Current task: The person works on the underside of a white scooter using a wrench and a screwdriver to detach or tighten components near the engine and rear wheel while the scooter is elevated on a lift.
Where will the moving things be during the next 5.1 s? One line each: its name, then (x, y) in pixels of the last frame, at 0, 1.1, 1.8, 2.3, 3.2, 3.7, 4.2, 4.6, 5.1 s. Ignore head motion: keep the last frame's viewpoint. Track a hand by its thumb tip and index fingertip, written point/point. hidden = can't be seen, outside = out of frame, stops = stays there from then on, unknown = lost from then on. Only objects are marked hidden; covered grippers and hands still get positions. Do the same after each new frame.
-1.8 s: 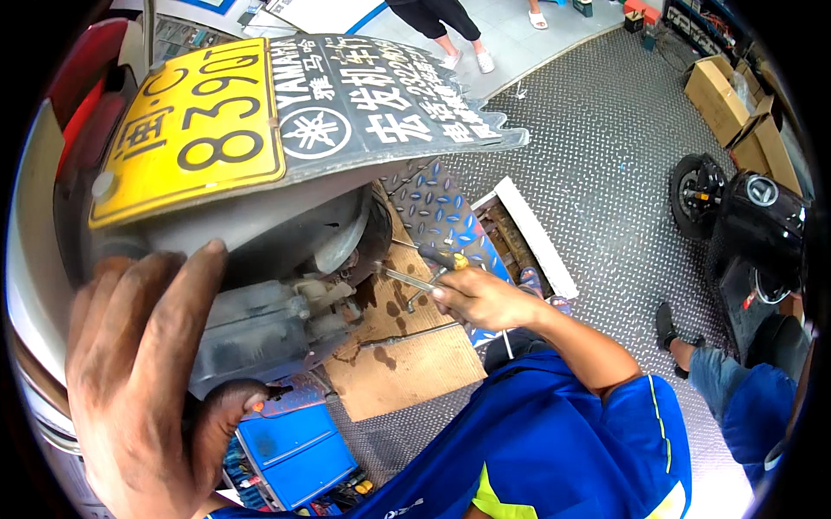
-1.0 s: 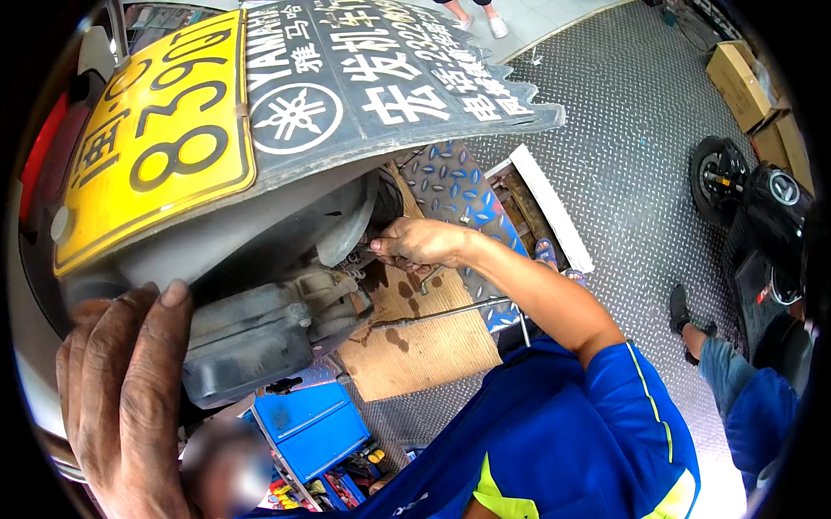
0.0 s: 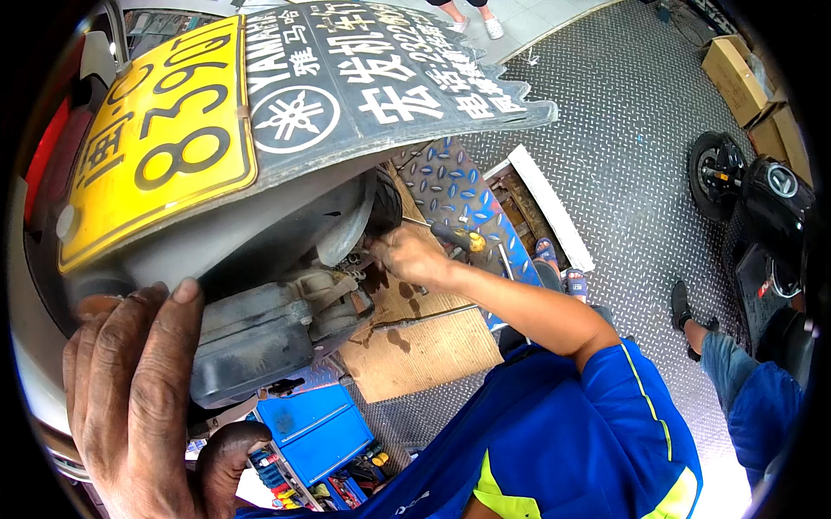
small silver wrench: hidden (372, 248) (374, 241) (358, 277) (379, 242) (377, 242) (369, 243) (369, 248) (369, 254)
left hand: (259, 433)/(188, 285) (263, 435)/(191, 283) (261, 435)/(199, 291) (263, 438)/(199, 291) (263, 437)/(196, 290) (265, 440)/(197, 290) (265, 437)/(204, 291) stops
right hand: (363, 246)/(383, 271) (377, 255)/(376, 247) (389, 261)/(372, 247) (370, 291)/(353, 266) (372, 240)/(372, 238) (368, 242)/(371, 242) (366, 246)/(372, 243) (367, 242)/(372, 240) (363, 260)/(370, 265)

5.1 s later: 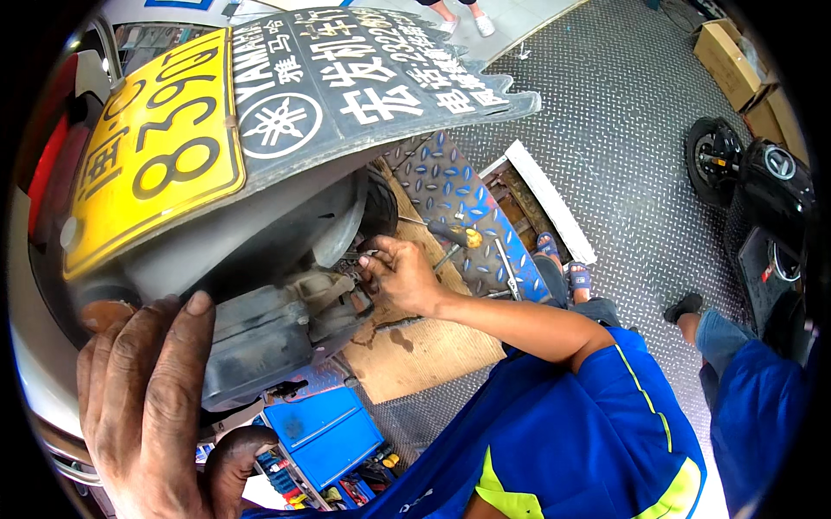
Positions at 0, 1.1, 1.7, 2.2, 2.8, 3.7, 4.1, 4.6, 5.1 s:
small silver wrench: (367, 254) (372, 250) (364, 253) (362, 255) (355, 275) (369, 244) (366, 240) (370, 245) (374, 249)
left hand: (262, 433)/(204, 294) (275, 442)/(190, 297) (267, 440)/(200, 294) (273, 440)/(191, 302) (262, 433)/(204, 294) (274, 437)/(197, 297) (272, 442)/(205, 299) (286, 454)/(190, 307) (277, 443)/(197, 296)
right hand: (362, 261)/(369, 266) (372, 254)/(375, 256) (372, 253)/(371, 250) (371, 254)/(370, 251) (377, 302)/(361, 286) (365, 242)/(364, 243) (363, 241)/(366, 253) (359, 245)/(367, 251) (366, 253)/(368, 258)

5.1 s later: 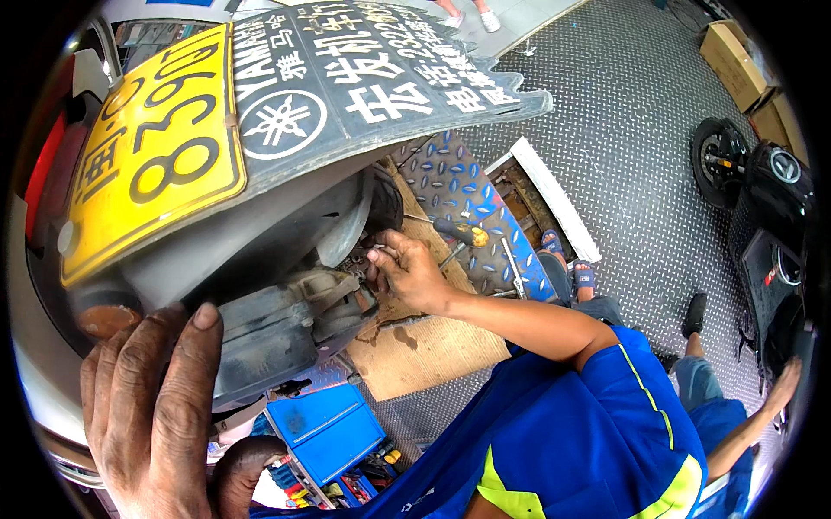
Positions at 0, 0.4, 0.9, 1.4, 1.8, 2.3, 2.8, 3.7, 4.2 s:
small silver wrench: (378, 248) hidden hidden hidden hidden hidden (359, 275) (377, 242) (366, 255)
left hand: (282, 453)/(197, 305) (282, 457)/(210, 309) (295, 461)/(195, 320) (294, 466)/(193, 318) unknown
right hand: (370, 252)/(372, 257) (361, 243)/(363, 247) (367, 250)/(372, 256) (373, 254)/(374, 254) (371, 257)/(374, 257) (373, 257)/(376, 259) (362, 283)/(360, 269) (370, 244)/(364, 246) (375, 256)/(368, 251)

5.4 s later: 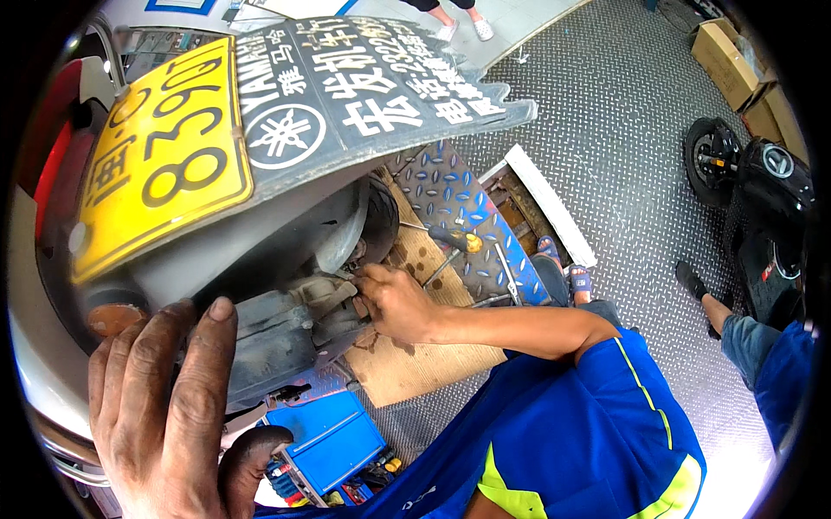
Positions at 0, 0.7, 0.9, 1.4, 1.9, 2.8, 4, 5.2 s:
small silver wrench: (351, 275) (357, 269) (373, 249) (368, 252) (370, 250) (359, 280) (428, 312) (428, 312)
left hand: (304, 452)/(206, 305) (310, 463)/(197, 324) (311, 464)/(197, 320) (311, 463)/(200, 324) (310, 467)/(202, 325) (317, 465)/(208, 321) (225, 396)/(154, 276) (375, 274)/(388, 256)
right hand: (375, 306)/(357, 283) (371, 280)/(362, 259) (376, 252)/(382, 249) (359, 257)/(360, 254) (363, 258)/(361, 251) (355, 295)/(353, 276) (467, 249)/(469, 246) (447, 250)/(440, 251)

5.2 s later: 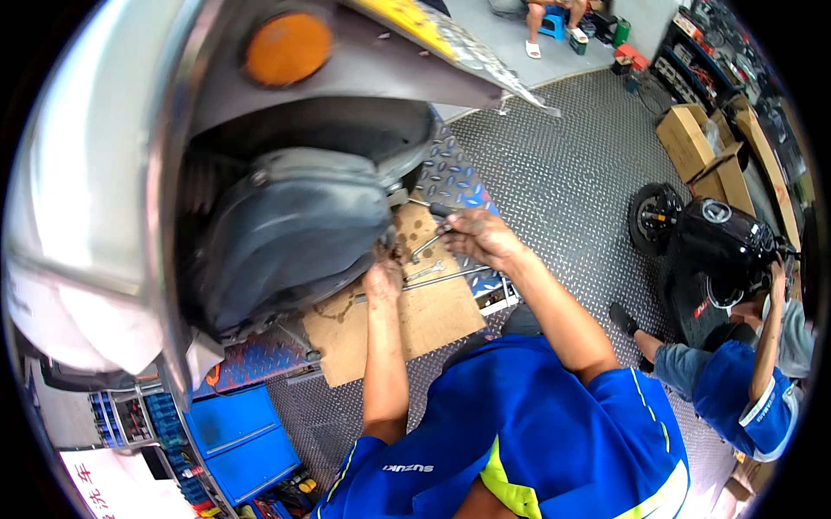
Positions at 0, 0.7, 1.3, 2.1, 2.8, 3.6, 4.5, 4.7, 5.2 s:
metal rod with coil spring: hidden hidden hidden (415, 242) (370, 353) (363, 349) (360, 346) (360, 318) (388, 261)
left hand: (369, 239)/(383, 227) (334, 249)/(344, 241) (342, 249)/(338, 233) (406, 246)/(415, 236) (329, 335)/(344, 354) (324, 325)/(324, 342) (314, 325)/(315, 341) (317, 302)/(321, 316) (337, 260)/(353, 255)
right hand: (454, 217)/(445, 219) (400, 239)/(395, 230) (367, 245)/(362, 233) (438, 240)/(441, 241) (376, 352)/(377, 355) (358, 338)/(378, 352) (370, 352)/(383, 360) (367, 328)/(368, 335) (408, 257)/(405, 249)

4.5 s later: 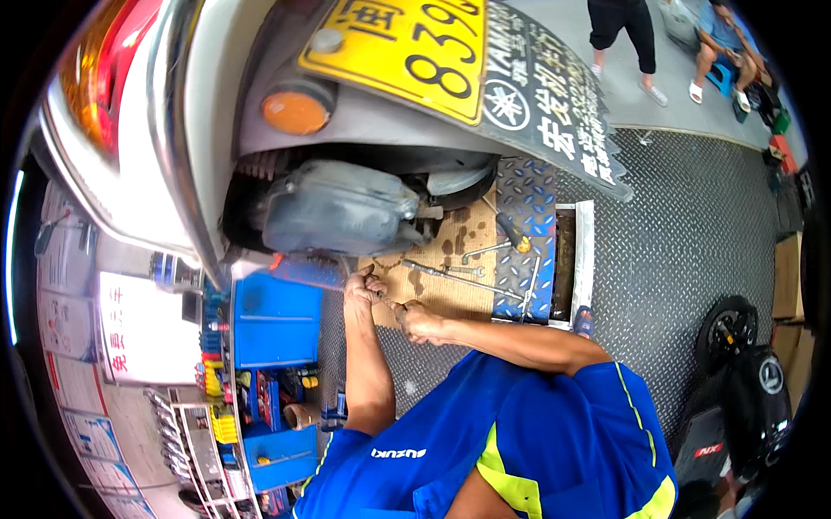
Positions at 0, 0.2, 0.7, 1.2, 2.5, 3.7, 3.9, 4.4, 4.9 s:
metal rod with coil spring: (391, 304) (402, 281) (439, 247) (455, 212) (451, 218) (442, 216) (441, 215) (437, 213) hidden
left hand: (367, 267)/(361, 281) (376, 251)/(372, 265) (402, 226)/(416, 227) (406, 210)/(410, 217) (414, 218)/(418, 200) stops
right hand: (389, 314)/(397, 324) (399, 293)/(399, 298) (451, 254)/(453, 246) (487, 222)/(489, 217) (472, 216)/(474, 214) (442, 218)/(448, 212) (437, 222)/(444, 211) (438, 218)/(444, 209) (441, 219)/(445, 217)

